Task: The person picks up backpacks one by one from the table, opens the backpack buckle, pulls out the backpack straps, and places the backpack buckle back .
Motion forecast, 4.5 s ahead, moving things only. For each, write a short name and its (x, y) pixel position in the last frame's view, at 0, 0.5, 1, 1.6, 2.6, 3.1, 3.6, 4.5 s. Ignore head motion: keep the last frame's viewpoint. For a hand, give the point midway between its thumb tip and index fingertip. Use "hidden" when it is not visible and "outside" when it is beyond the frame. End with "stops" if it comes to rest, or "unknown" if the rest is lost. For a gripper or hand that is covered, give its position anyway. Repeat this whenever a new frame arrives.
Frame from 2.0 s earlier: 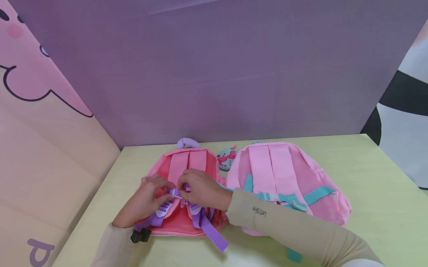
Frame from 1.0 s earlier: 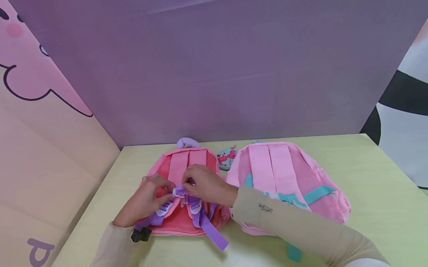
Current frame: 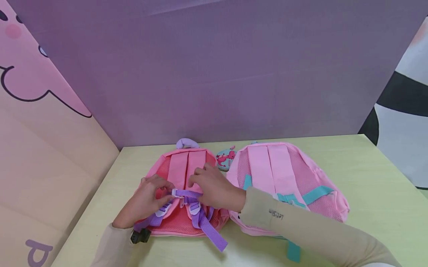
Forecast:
right hand: (203, 192) (189, 198) (187, 196) (185, 193) (190, 189) (188, 186) stops

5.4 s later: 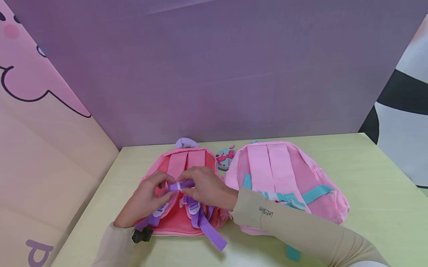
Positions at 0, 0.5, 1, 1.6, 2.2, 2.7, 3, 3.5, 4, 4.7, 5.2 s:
right hand: (189, 185) (189, 186) (191, 185) (191, 184) (189, 184) (191, 184) (192, 184) (190, 185) (191, 185) (192, 185) (204, 183)

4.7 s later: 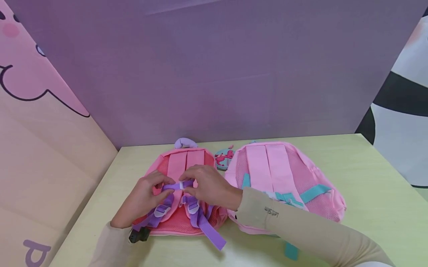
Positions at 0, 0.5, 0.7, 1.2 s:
purple backpack chest strap with buckle: (180, 185) (185, 186) (191, 190) (194, 194)
right hand: (191, 184) (203, 183) (215, 184) (224, 183)

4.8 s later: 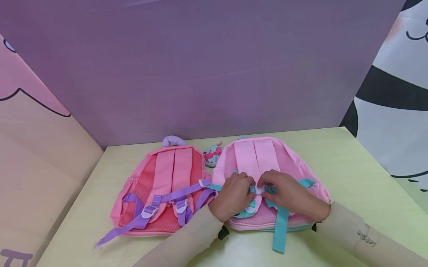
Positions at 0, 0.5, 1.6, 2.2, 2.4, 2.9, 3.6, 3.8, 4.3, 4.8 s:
teal backpack chest strap with buckle: (256, 190) (255, 192) (256, 191) (257, 191) (257, 190) (257, 190) (257, 189) (257, 189) (254, 184) (252, 180)
left hand: (262, 189) (260, 190) (261, 189) (264, 188) (263, 188) (263, 188) (263, 187) (262, 186) (263, 183) (263, 179)

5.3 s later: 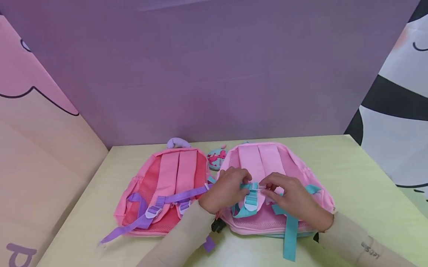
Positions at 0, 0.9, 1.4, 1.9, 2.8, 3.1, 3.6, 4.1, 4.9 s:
teal backpack chest strap with buckle: (253, 186) (255, 192) (256, 194) stops

